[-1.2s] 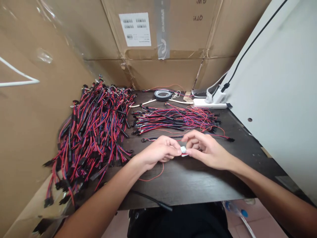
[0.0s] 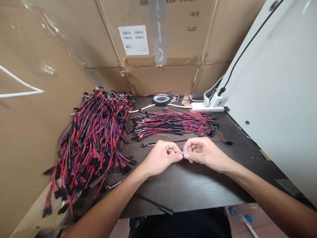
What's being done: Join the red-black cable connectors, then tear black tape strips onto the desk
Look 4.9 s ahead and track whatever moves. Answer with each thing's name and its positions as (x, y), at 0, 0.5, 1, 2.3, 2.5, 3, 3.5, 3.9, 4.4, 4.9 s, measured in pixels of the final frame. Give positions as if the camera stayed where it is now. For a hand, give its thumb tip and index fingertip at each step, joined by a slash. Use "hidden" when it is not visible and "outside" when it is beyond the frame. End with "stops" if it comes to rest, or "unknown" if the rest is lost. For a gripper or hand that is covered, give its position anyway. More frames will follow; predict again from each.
red-black cable harness: (182, 155) (183, 157) (181, 152) (182, 155) (181, 157) (186, 155) (185, 153) (177, 148) (178, 159) (175, 160)
left hand: (186, 157)/(181, 160) (186, 158)/(182, 160) (181, 154)/(180, 158) (185, 156)/(187, 158) (187, 163)/(184, 161) (186, 158)/(184, 163) (180, 152)/(184, 159) (166, 150)/(169, 152) (160, 160)/(162, 165) (162, 162)/(163, 168)
right hand: (182, 158)/(186, 156) (189, 155)/(187, 162) (189, 152)/(189, 154) (191, 157)/(193, 151) (190, 161)/(187, 163) (195, 159)/(189, 156) (193, 151)/(190, 156) (214, 147)/(210, 151) (219, 153)/(217, 159) (200, 163)/(199, 160)

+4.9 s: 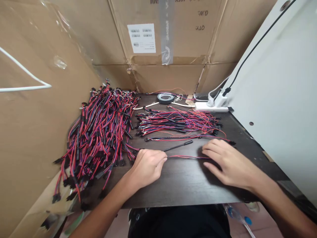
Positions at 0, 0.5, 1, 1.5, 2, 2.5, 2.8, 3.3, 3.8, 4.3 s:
red-black cable harness: (177, 157) (178, 162) (183, 163) (188, 162) (184, 159) (185, 160) (183, 160) (185, 161) (184, 163) (183, 163)
small black tape strip with white underside: (231, 110) (231, 110) (231, 110) (231, 110) (231, 110) (229, 108) (234, 105) (180, 150) (180, 153) (181, 154)
left hand: (164, 157)/(165, 163) (173, 161)/(174, 164) (181, 167)/(183, 166) (186, 163)/(186, 169) (180, 159)/(180, 168) (182, 161)/(181, 168) (180, 160)/(181, 168) (180, 159)/(183, 166) (178, 162)/(177, 157) (179, 164)/(175, 160)
right hand: (202, 160)/(201, 158) (184, 161)/(181, 167) (187, 162)/(185, 171) (191, 159)/(189, 167) (216, 126)/(208, 128) (230, 113)/(227, 110) (233, 105)/(229, 104) (190, 154)/(182, 155) (185, 159)/(181, 153) (182, 162)/(178, 152)

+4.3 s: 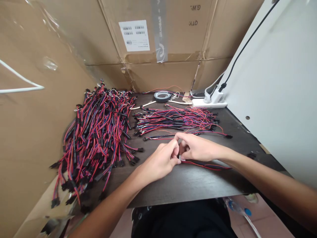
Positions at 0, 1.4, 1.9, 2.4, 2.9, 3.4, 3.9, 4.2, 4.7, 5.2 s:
red-black cable harness: (182, 161) (177, 156) (177, 153) (180, 151) (178, 150) (178, 151) (178, 152) (178, 154) (178, 154) (178, 151)
small black tape strip with white underside: (179, 151) (175, 153) (178, 149) (180, 143) (177, 144) (178, 148) (178, 149) stops
left hand: (178, 161)/(174, 157) (177, 157)/(173, 159) (175, 153)/(175, 155) (176, 150)/(178, 157) (176, 149)/(180, 155) (175, 152)/(177, 153) (175, 152)/(178, 156) (177, 154)/(176, 158) stops
right hand: (181, 159)/(177, 149) (179, 157)/(179, 153) (176, 148)/(181, 152) (176, 143)/(182, 148) (173, 146)/(180, 150) (173, 149)/(181, 152) (174, 152)/(182, 154) (181, 158)/(181, 156) (178, 155)/(179, 156) (176, 154)/(183, 154)

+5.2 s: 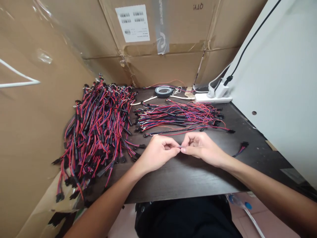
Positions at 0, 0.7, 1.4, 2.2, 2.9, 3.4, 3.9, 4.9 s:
red-black cable harness: (180, 148) (180, 150) (178, 145) (179, 146) (180, 153) (181, 150) (183, 163) (168, 159)
small black tape strip with white underside: (181, 147) (180, 150) (178, 144) (180, 146) (183, 154) hidden hidden hidden
left hand: (180, 150)/(181, 154) (181, 153)/(179, 155) (173, 144)/(177, 148) (180, 149)/(180, 151) (179, 157)/(180, 159) (179, 152)/(177, 157) (178, 165)/(174, 174) (158, 163)/(165, 156)
right hand: (178, 151)/(185, 151) (186, 152)/(183, 157) (180, 144)/(182, 137) (183, 145)/(188, 135) (196, 161)/(188, 163) (187, 151)/(186, 155) (191, 167)/(194, 174) (170, 161)/(171, 165)

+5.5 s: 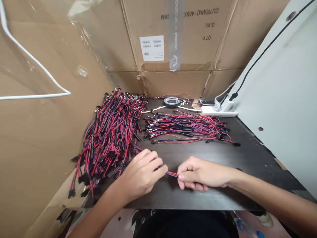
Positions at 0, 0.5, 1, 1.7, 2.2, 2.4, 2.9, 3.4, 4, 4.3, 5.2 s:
red-black cable harness: (171, 174) (161, 178) (128, 156) hidden hidden hidden hidden hidden hidden hidden hidden
black tape roll: (172, 102) (172, 102) (172, 102) (172, 102) (169, 97) (172, 93) (194, 144) (188, 140) (159, 128) (171, 138) (165, 125)
white rubber band: hidden hidden hidden hidden hidden hidden (201, 149) (195, 152) (194, 144) (187, 100) hidden
left hand: (162, 169)/(165, 172) (160, 172)/(158, 173) (135, 135)/(136, 127) (173, 156)/(170, 127) (194, 186)/(194, 157) (193, 186)/(194, 157) (173, 141)/(172, 150) (184, 128)/(185, 136) (152, 116)/(154, 128) (168, 124)/(166, 136) (174, 138)/(174, 131)
right hand: (174, 182)/(183, 192) (158, 186)/(163, 192) (142, 173)/(139, 172) (174, 112)/(170, 112) (168, 100)/(169, 100) (174, 97)/(175, 97) (202, 137)/(196, 132) (194, 138)/(188, 129) (192, 138)/(193, 141) (187, 99)/(187, 99) (174, 124)/(174, 121)

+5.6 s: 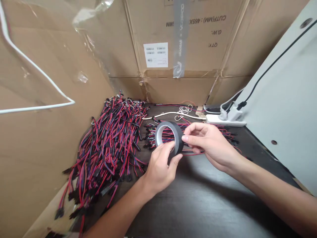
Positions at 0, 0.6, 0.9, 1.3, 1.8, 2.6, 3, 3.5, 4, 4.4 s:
black tape roll: (169, 139) (166, 138) (160, 138) (160, 140) (164, 146) (159, 143) (161, 145) (159, 143) (159, 142) (161, 144)
left hand: (180, 154)/(180, 146) (175, 149)/(173, 134) (171, 149)/(173, 140) (173, 151)/(175, 139) (172, 147)/(173, 151) (164, 143)/(163, 156) (170, 150)/(168, 158) (168, 148)/(169, 145) (170, 148)/(169, 146) (171, 148)/(170, 148)
right hand: (179, 140)/(187, 137) (188, 154)/(179, 161) (187, 141)/(187, 129) (179, 146)/(174, 144) (176, 145)/(173, 152) (182, 141)/(180, 143) (175, 150)/(181, 154) (177, 148)/(181, 150) (175, 150)/(175, 151) (176, 149)/(176, 154)

